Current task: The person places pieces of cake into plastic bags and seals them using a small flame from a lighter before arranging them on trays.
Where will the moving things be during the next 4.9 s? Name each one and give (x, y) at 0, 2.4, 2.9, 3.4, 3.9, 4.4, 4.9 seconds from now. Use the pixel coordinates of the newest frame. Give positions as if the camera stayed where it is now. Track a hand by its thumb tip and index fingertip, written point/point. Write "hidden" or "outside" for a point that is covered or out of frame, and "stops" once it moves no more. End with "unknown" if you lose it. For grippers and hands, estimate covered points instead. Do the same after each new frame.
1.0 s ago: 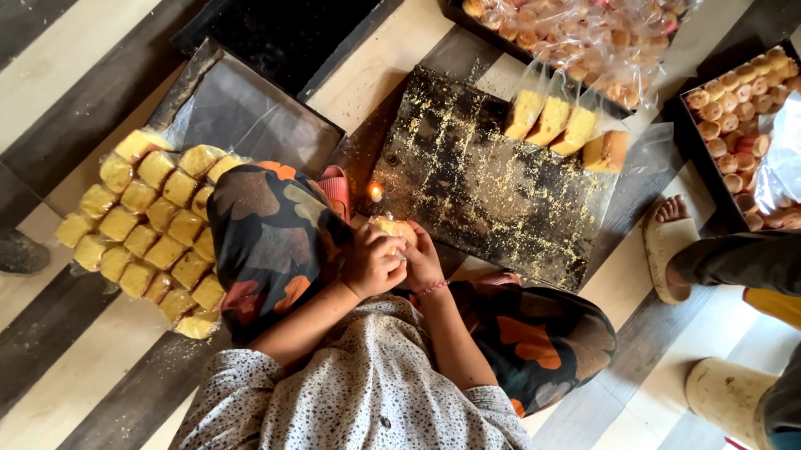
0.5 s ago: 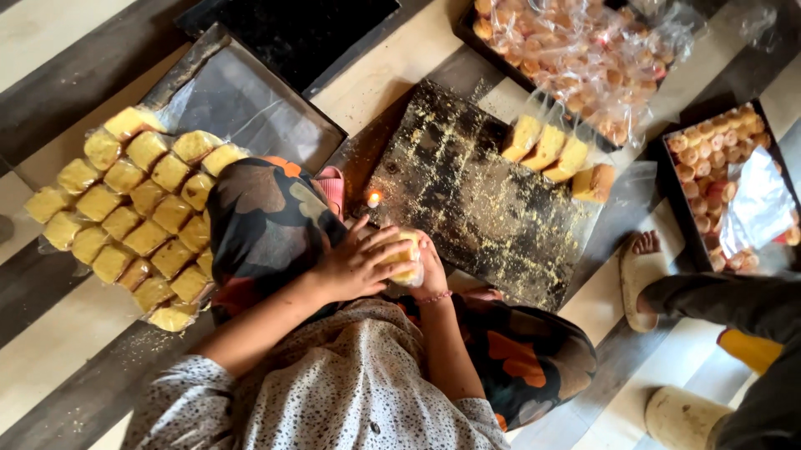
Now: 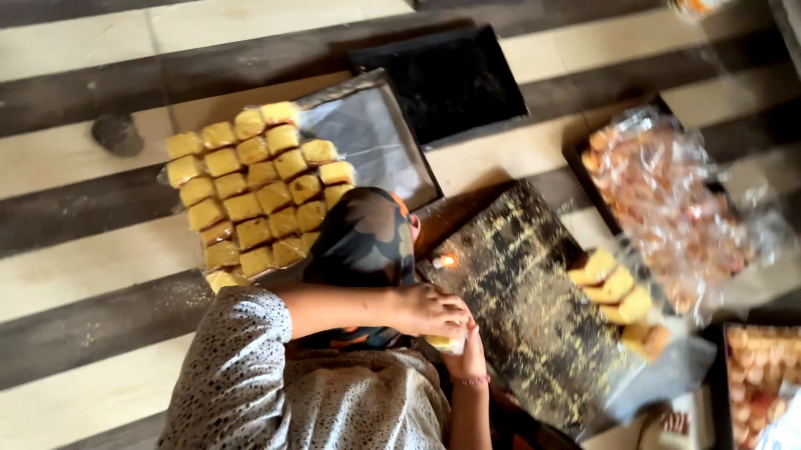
yellow cake slice in clear bag: (443, 339) hidden (312, 131) stops
yellow cake slice in clear bag: (593, 266) (593, 266) (593, 266) (604, 286) (576, 294) (510, 347) (470, 352)
right hand: (481, 323)/(453, 301) (544, 400)/(555, 405) (528, 370)/(537, 361) (558, 299)/(586, 289) (574, 308)/(566, 318) (490, 364)/(476, 366) (461, 368)/(490, 351)

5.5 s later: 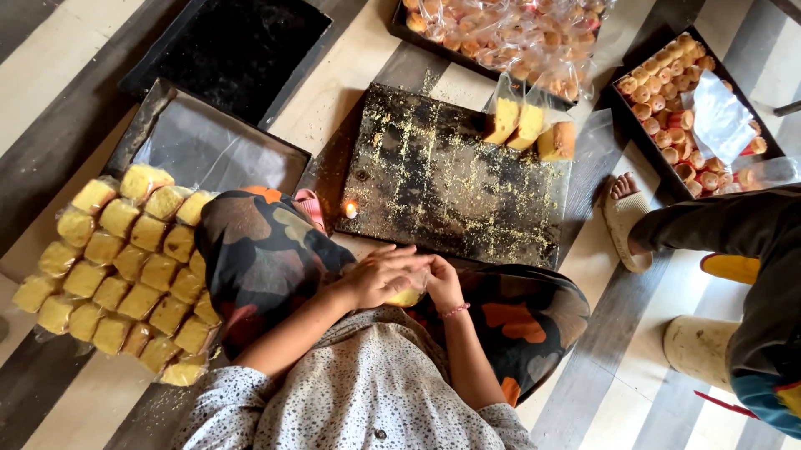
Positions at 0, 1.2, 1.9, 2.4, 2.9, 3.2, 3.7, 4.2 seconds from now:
yellow cake slice in clear bag: (405, 289) (407, 283) (401, 263) (405, 263) (403, 262) (396, 248) (393, 231) (401, 230)
left hand: (409, 280)/(421, 278) (405, 275)/(404, 263) (382, 240)/(389, 245) (380, 244)/(382, 243) (372, 229)/(376, 236) (379, 231)/(381, 236) (389, 236)/(384, 240) (390, 235)/(383, 244)
right hand: (417, 264)/(416, 264) (414, 262)/(410, 262) (390, 246)/(387, 241) (389, 237)/(396, 231) (399, 232)/(408, 221) (397, 224)/(407, 214) (403, 235)/(422, 219) (423, 220)/(432, 215)

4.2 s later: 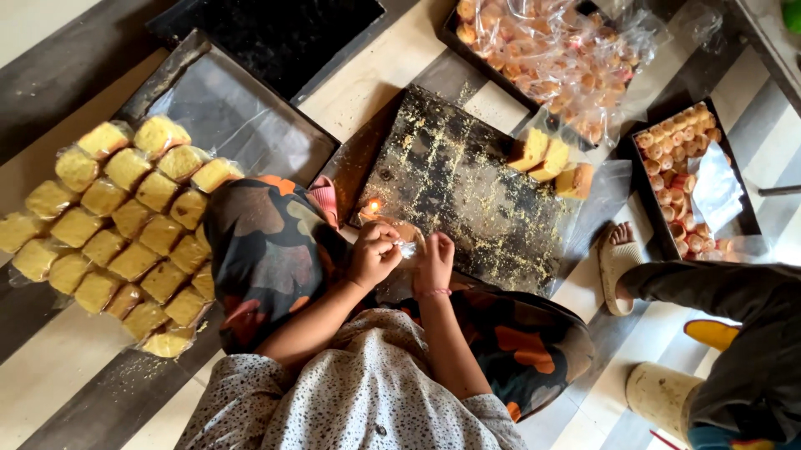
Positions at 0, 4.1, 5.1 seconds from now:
yellow cake slice in clear bag: (531, 150) (531, 150) (510, 156)
right hand: (427, 235)/(436, 232) (529, 196)/(539, 184) (537, 129)/(530, 144)

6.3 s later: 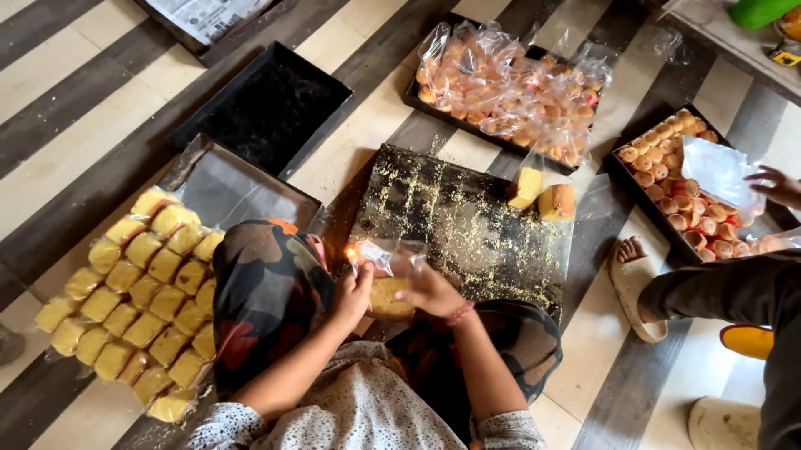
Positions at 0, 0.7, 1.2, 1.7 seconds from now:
yellow cake slice in clear bag: (389, 295) (389, 295) (369, 304) (381, 313)
left hand: (367, 264)/(371, 284) (380, 287)/(384, 288) (364, 269)/(369, 283) (370, 283)/(371, 286)
right hand: (398, 287)/(395, 249) (403, 255)/(399, 269) (384, 283)/(378, 283) (377, 291)/(374, 292)

